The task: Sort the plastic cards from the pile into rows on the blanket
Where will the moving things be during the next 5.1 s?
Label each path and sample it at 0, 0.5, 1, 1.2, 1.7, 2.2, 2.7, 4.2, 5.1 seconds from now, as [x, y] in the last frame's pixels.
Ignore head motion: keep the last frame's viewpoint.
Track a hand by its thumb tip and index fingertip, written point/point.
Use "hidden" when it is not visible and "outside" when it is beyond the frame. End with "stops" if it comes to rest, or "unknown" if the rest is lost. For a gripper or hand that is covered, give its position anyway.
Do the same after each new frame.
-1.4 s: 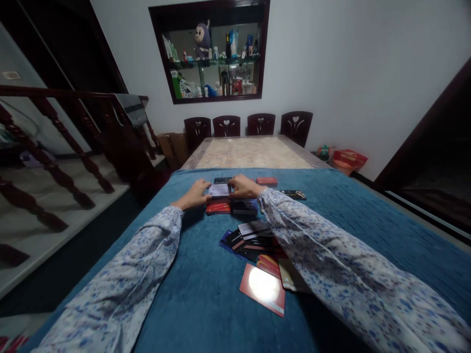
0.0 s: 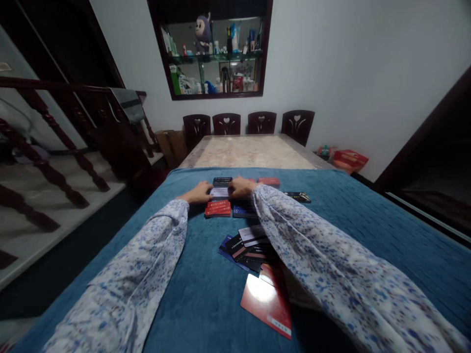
left hand: [211, 197]/[214, 193] [210, 198]/[213, 193] [210, 198]/[213, 192] [210, 196]/[212, 191] [213, 193]/[214, 193] [229, 203]/[227, 207] [254, 217]/[253, 221] [331, 256]/[333, 254] [331, 253]/[334, 256]
right hand: [230, 198]/[230, 194] [230, 198]/[230, 194] [231, 197]/[231, 193] [232, 195]/[232, 190] [235, 186]/[235, 186] [246, 195]/[247, 198] [267, 215]/[269, 218] [341, 274]/[348, 260] [358, 263]/[347, 252]

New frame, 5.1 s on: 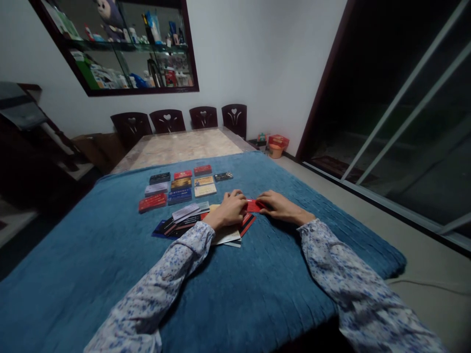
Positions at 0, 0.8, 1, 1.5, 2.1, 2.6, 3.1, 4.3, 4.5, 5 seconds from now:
red card with gold emblem: [253, 206] [254, 205] [254, 205] [255, 203] [254, 200] [257, 198] [255, 194] [253, 199] stops
left hand: [243, 212]/[246, 213] [245, 210]/[243, 212] [244, 211]/[242, 214] [248, 208]/[243, 210] [241, 199]/[242, 204] [242, 200]/[246, 201] [240, 200]/[245, 201] [239, 202]/[247, 197] stops
right hand: [258, 212]/[254, 208] [262, 211]/[255, 206] [266, 210]/[257, 208] [265, 203]/[259, 206] [263, 203]/[259, 200] [261, 204]/[256, 205] [262, 199]/[256, 198] [259, 194]/[256, 195] [261, 197]/[256, 193] [263, 204]/[255, 190]

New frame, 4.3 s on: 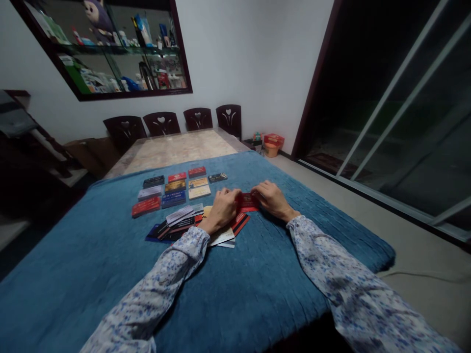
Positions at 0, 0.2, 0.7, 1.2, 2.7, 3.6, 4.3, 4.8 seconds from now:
red card with gold emblem: [247, 199] [247, 198] [246, 197] [246, 195] [216, 193] [186, 189] [176, 179] [177, 177]
left hand: [233, 203]/[241, 197] [233, 203]/[240, 198] [234, 205]/[239, 197] [233, 205]/[238, 196] [203, 204]/[208, 196] [175, 200]/[181, 189] [171, 187]/[170, 183] [169, 184]/[170, 180]
right hand: [253, 194]/[250, 195] [254, 197]/[250, 193] [257, 203]/[249, 190] [256, 202]/[250, 188] [228, 199]/[226, 191] [197, 195]/[197, 188] [187, 182]/[189, 178] [187, 179]/[188, 175]

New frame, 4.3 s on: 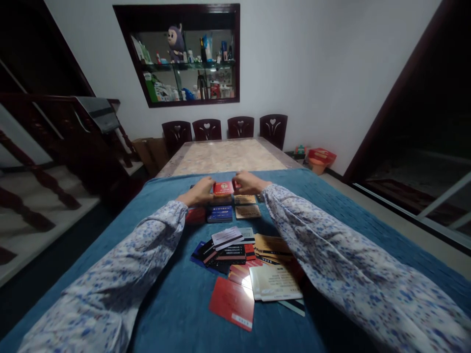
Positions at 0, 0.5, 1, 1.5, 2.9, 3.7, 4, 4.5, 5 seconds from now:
left hand: [217, 195]/[215, 191] [213, 191]/[214, 187] [213, 192]/[214, 189] [212, 194]/[214, 192] [214, 193]/[214, 191] [217, 185]/[219, 188] [220, 194]/[221, 196] [231, 208]/[233, 213] [252, 232]/[254, 234]
right hand: [234, 193]/[235, 188] [232, 189]/[232, 184] [230, 191]/[231, 185] [230, 192]/[231, 188] [232, 192]/[232, 188] [230, 182]/[232, 181] [236, 189]/[238, 190] [250, 206]/[252, 206] [267, 223]/[270, 223]

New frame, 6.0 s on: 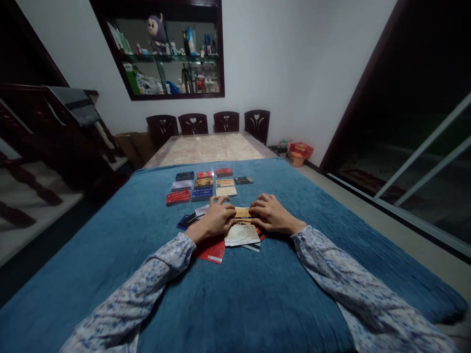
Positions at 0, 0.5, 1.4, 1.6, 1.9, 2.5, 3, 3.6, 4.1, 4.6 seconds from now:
gold plastic card: [243, 213] [243, 212] [245, 209] [244, 208] [244, 207] [244, 207] [244, 205] [244, 205] [243, 205] [239, 203]
left hand: [235, 220]/[235, 220] [236, 219]/[235, 222] [233, 208]/[237, 209] [229, 207]/[238, 201] [228, 209]/[238, 203] [230, 214]/[238, 202] [230, 212]/[238, 197] [231, 212]/[236, 196] [231, 213]/[235, 200] [227, 211]/[230, 199]
right hand: [250, 220]/[249, 215] [250, 221]/[249, 216] [255, 208]/[249, 205] [254, 207]/[249, 203] [255, 208]/[249, 202] [253, 210]/[248, 199] [254, 211]/[250, 196] [255, 210]/[250, 194] [252, 212]/[250, 199] [250, 210]/[246, 197]

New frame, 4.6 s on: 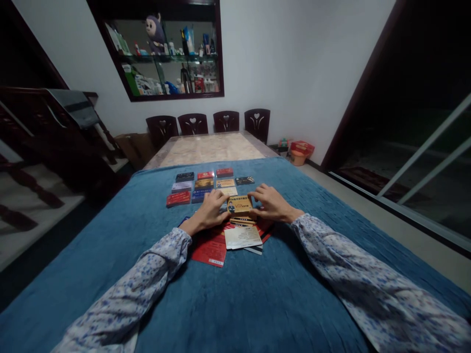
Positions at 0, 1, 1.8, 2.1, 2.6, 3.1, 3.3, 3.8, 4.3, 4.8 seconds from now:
gold plastic card: [240, 204] [226, 188] [224, 178] [225, 178] [225, 179] stops
left hand: [228, 212]/[231, 200] [216, 199]/[218, 191] [215, 187]/[216, 182] [217, 185]/[217, 181] [216, 187]/[218, 184] [216, 189]/[217, 188] [215, 189]/[217, 189] [215, 189]/[216, 188] [216, 188]/[217, 188] [215, 180]/[218, 180]
right hand: [251, 211]/[247, 198] [237, 196]/[236, 188] [233, 184]/[233, 179] [234, 183]/[233, 178] [234, 184]/[232, 181] [234, 187]/[233, 184] [235, 187]/[233, 185] [235, 187]/[234, 185] [234, 187]/[235, 185] [232, 177]/[233, 178]

